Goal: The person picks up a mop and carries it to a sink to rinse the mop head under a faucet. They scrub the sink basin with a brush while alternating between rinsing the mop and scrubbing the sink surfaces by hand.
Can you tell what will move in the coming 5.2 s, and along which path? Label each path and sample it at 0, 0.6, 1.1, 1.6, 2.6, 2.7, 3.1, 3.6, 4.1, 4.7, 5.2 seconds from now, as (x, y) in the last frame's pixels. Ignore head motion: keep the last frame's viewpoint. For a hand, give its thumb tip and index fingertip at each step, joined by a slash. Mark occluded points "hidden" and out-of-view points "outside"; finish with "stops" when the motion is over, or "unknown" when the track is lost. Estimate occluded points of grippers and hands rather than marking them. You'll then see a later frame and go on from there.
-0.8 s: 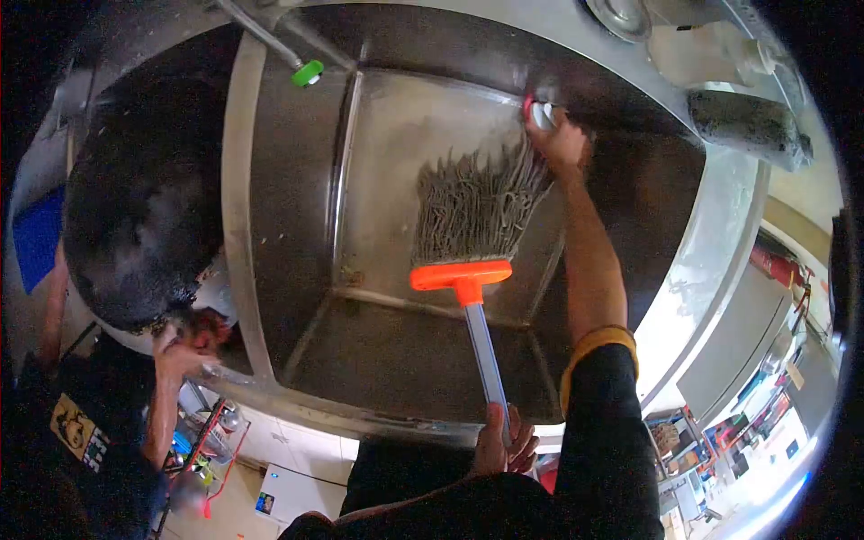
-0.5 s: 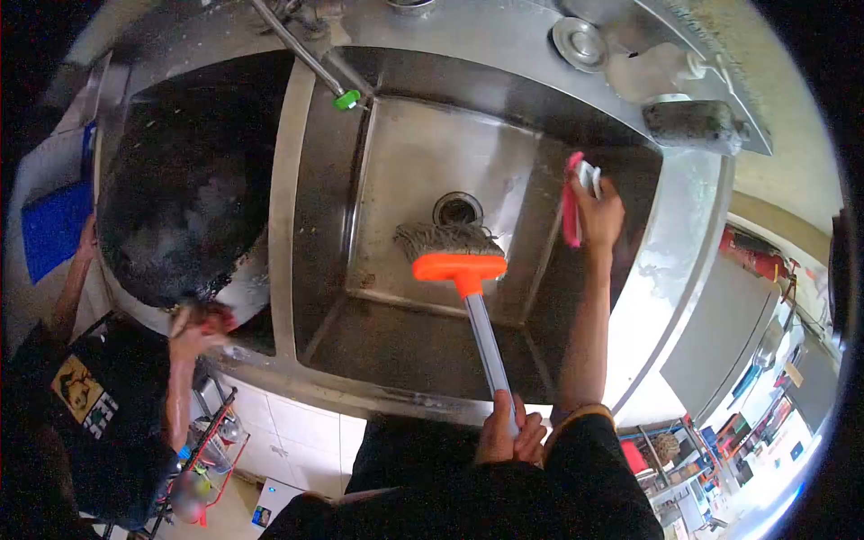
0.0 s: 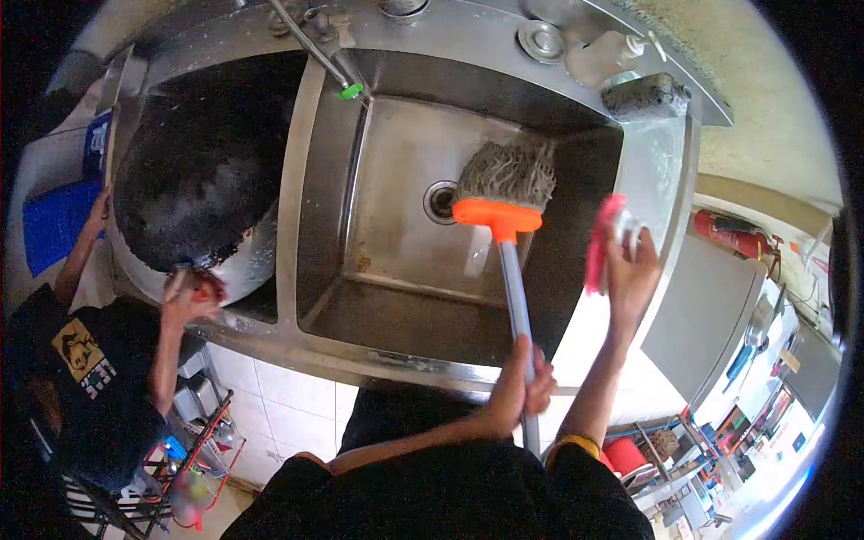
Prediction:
string mop with orange clamp: (502, 225) (461, 225) (472, 212) (448, 212) (495, 206) (522, 241) (501, 326) (406, 328) (303, 192) (358, 241) (362, 248)
pink and white scrub brush: (609, 240) (455, 177) (484, 122) (438, 167) (596, 207) (603, 263) (678, 346) (563, 327) (402, 213) (459, 210) (379, 165)
left hand: (521, 334)/(540, 362) (478, 285)/(492, 309) (497, 300)/(508, 328) (474, 289)/(490, 314) (557, 375)/(559, 387) (570, 413)/(566, 418) (540, 463)/(536, 467) (490, 463)/(487, 455) (434, 370)/(428, 364) (403, 315)/(425, 333) (409, 339)/(436, 356)
right hand: (608, 223)/(619, 229) (450, 184)/(464, 170) (474, 127)/(495, 119) (435, 165)/(453, 167) (617, 185)/(604, 210) (633, 247)/(615, 264) (698, 359)/(680, 341) (580, 318)/(574, 325) (410, 215)/(416, 204) (451, 199)/(462, 198) (375, 171)/(396, 157)

